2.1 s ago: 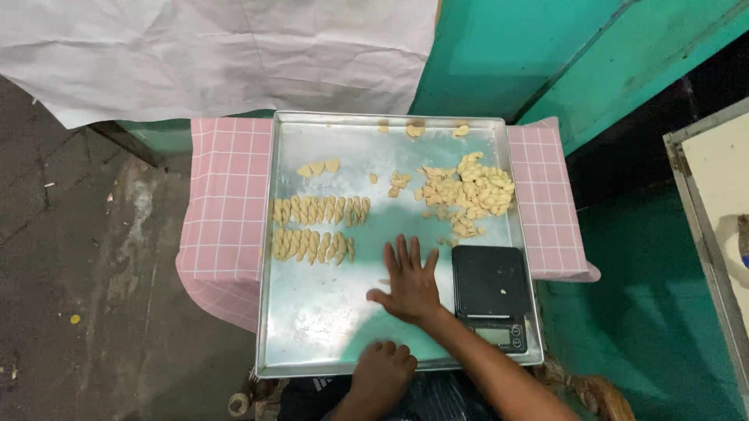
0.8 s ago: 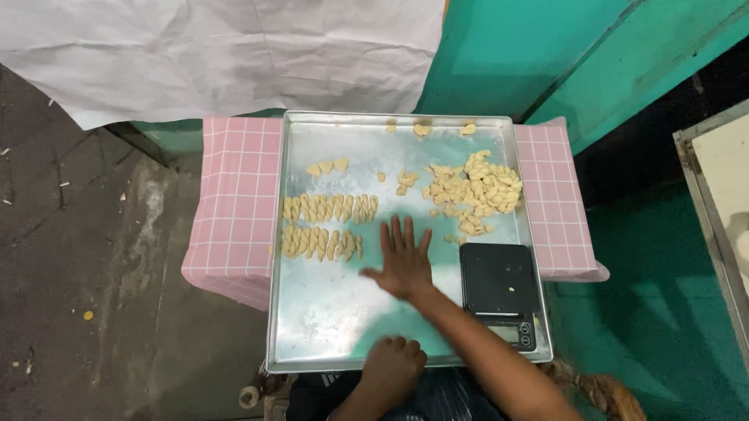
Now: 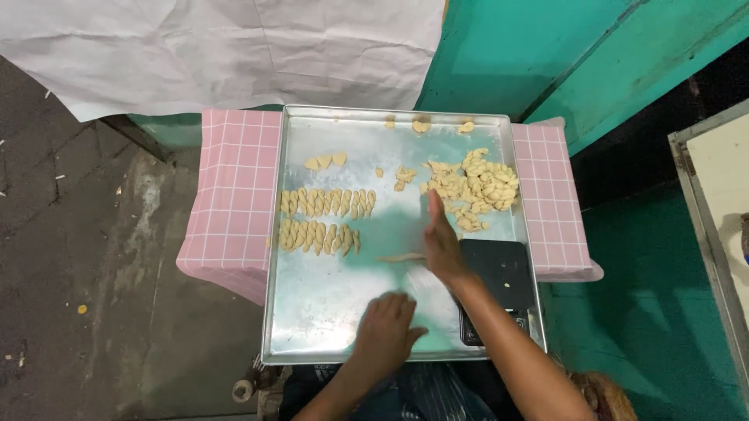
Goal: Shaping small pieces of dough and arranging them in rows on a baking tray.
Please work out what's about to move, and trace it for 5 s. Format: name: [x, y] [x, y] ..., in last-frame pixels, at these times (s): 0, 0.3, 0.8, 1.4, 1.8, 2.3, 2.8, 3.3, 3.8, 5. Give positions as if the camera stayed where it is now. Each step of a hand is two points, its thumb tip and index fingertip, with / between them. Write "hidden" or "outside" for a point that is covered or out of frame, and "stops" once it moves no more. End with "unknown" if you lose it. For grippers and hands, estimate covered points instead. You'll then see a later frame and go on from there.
left hand: [425, 331]/[412, 304] [422, 302]/[415, 262] [407, 290]/[402, 249] [403, 300]/[393, 259] [403, 300]/[391, 261] [407, 296]/[389, 252] [407, 288]/[402, 250] [399, 290]/[394, 248] [398, 274]/[391, 243] [398, 297]/[392, 255]
right hand: [429, 229]/[434, 191] [386, 298]/[397, 250] [385, 295]/[401, 247] [388, 305]/[405, 258] [391, 310]/[411, 259] [388, 289]/[408, 245] [378, 288]/[397, 240] [389, 292]/[409, 248] [387, 278]/[408, 237] [390, 300]/[408, 255]

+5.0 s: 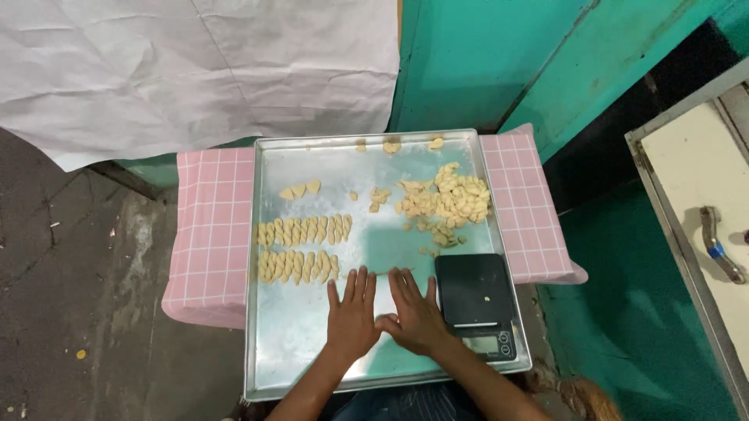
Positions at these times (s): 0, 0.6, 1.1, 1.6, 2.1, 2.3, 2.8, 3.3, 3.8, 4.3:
left hand: [383, 318]/[374, 275] [380, 308]/[374, 273] [385, 299]/[375, 264] [385, 322]/[375, 281] [388, 303]/[379, 265] [389, 315]/[375, 277] [378, 311]/[371, 271] [381, 293]/[372, 263] [390, 298]/[368, 261] [379, 287]/[373, 265]
right hand: [373, 322]/[389, 275] [366, 315]/[378, 264] [370, 305]/[382, 261] [371, 326]/[389, 278] [355, 307]/[366, 258] [357, 323]/[374, 273] [370, 319]/[384, 272] [372, 301]/[382, 256] [375, 293]/[392, 251] [389, 335]/[409, 292]

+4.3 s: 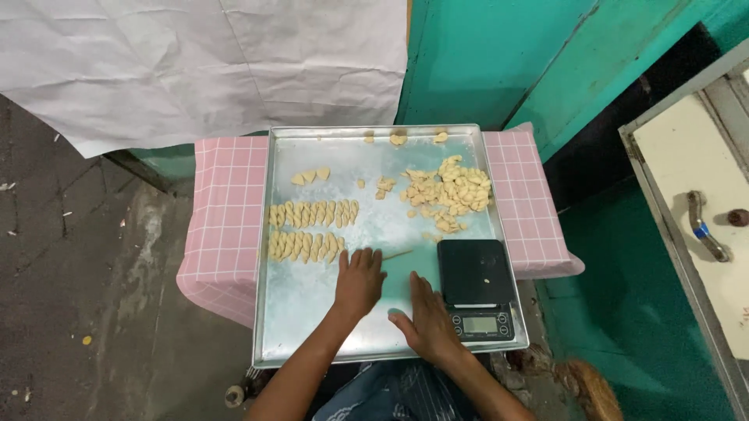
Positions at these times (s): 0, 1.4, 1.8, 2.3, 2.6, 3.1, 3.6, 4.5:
dough strand shaped into a twist: [387, 257] [385, 275] [385, 268] [382, 259] [381, 262] [389, 277] [394, 298] [390, 300]
left hand: [383, 273]/[378, 252] [386, 274]/[381, 263] [384, 271]/[380, 256] [381, 266]/[383, 249] [384, 267]/[385, 255] [386, 277]/[385, 266] [388, 301]/[387, 294] [381, 297]/[378, 290]
right hand: [392, 316]/[412, 276] [395, 273]/[392, 263] [397, 267]/[387, 257] [388, 265]/[384, 250] [392, 266]/[383, 259] [395, 279]/[389, 267] [398, 301]/[390, 295] [391, 300]/[385, 291]

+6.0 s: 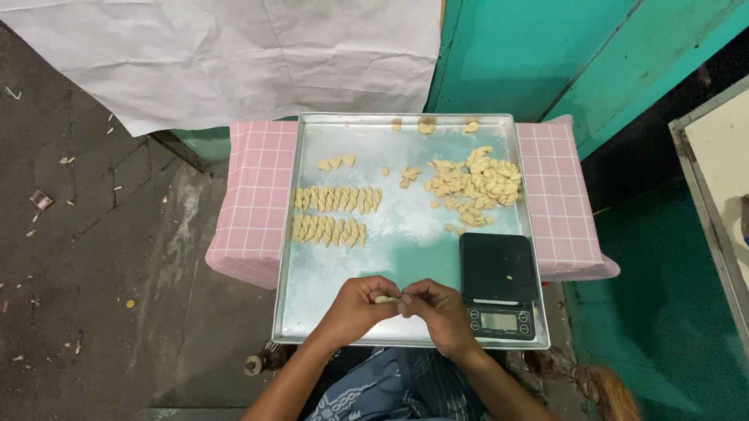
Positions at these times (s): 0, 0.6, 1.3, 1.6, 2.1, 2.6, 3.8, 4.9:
dough strand shaped into a twist: [390, 299] [396, 314] [386, 306] [392, 299] [390, 290] [386, 275] [371, 235] [371, 235]
clump of dough pieces: hidden hidden hidden hidden hidden hidden [459, 187] [410, 241]
left hand: [403, 303]/[400, 306] [395, 306]/[390, 306] [396, 307]/[396, 304] [394, 303]/[395, 295] [393, 294]/[395, 289] [381, 271]/[381, 257] [344, 297]/[344, 289] [414, 242]/[417, 229]
right hand: [404, 297]/[402, 299] [402, 322]/[398, 307] [402, 310]/[394, 305] [406, 303]/[405, 304] [404, 297]/[411, 314] [392, 285]/[390, 285] [448, 196]/[467, 190] [427, 254]/[427, 250]

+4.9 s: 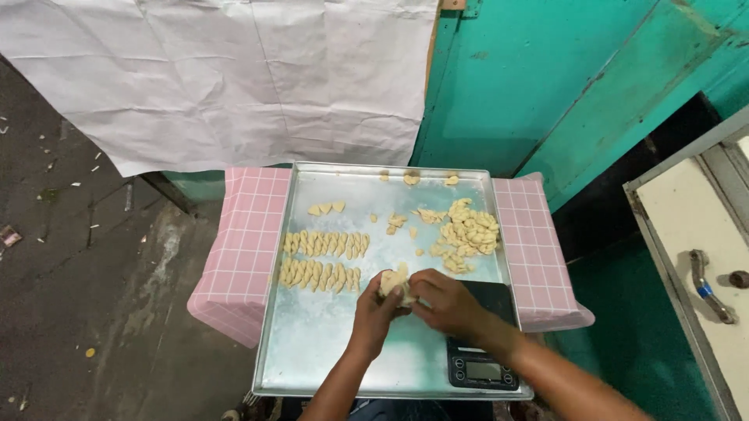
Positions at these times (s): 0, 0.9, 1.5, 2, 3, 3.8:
clump of dough pieces: [396, 285] [401, 293] [403, 302] [403, 296] [407, 301] [433, 268]
left hand: [399, 286]/[402, 274] [403, 295]/[401, 282] [401, 307]/[408, 287] [396, 291]/[397, 287] [411, 306]/[404, 290] [422, 261]/[413, 249]
right hand: [412, 299]/[412, 295] [418, 306]/[417, 291] [416, 308]/[415, 302] [417, 311]/[419, 302] [419, 306]/[419, 304] [447, 270]/[448, 267]

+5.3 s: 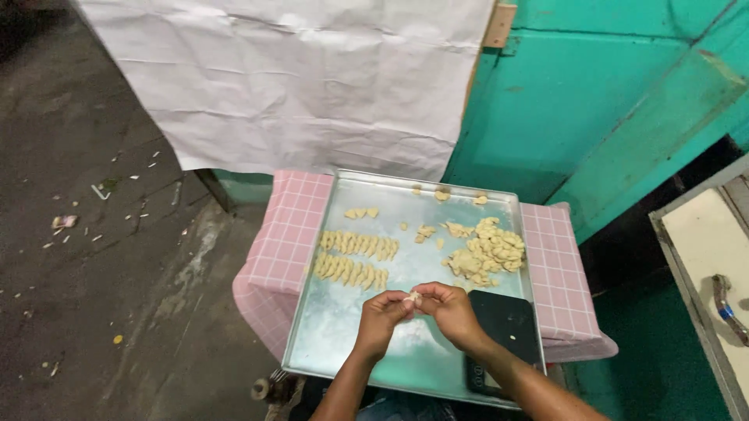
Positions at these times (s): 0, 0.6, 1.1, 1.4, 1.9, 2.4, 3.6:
small dough piece: [414, 299] [401, 325] [408, 332] [414, 336] [418, 342] [423, 335] [413, 338]
left hand: [412, 302]/[412, 299] [399, 333]/[399, 325] [404, 332]/[408, 339] [414, 338]/[412, 340] [410, 333]/[415, 342] [417, 325]/[427, 342] [410, 338]/[412, 336]
right hand: [415, 299]/[412, 293] [401, 324]/[407, 320] [411, 339]/[409, 328] [419, 338]/[415, 339] [423, 340]/[425, 330] [425, 332]/[425, 335] [419, 339]/[415, 343]

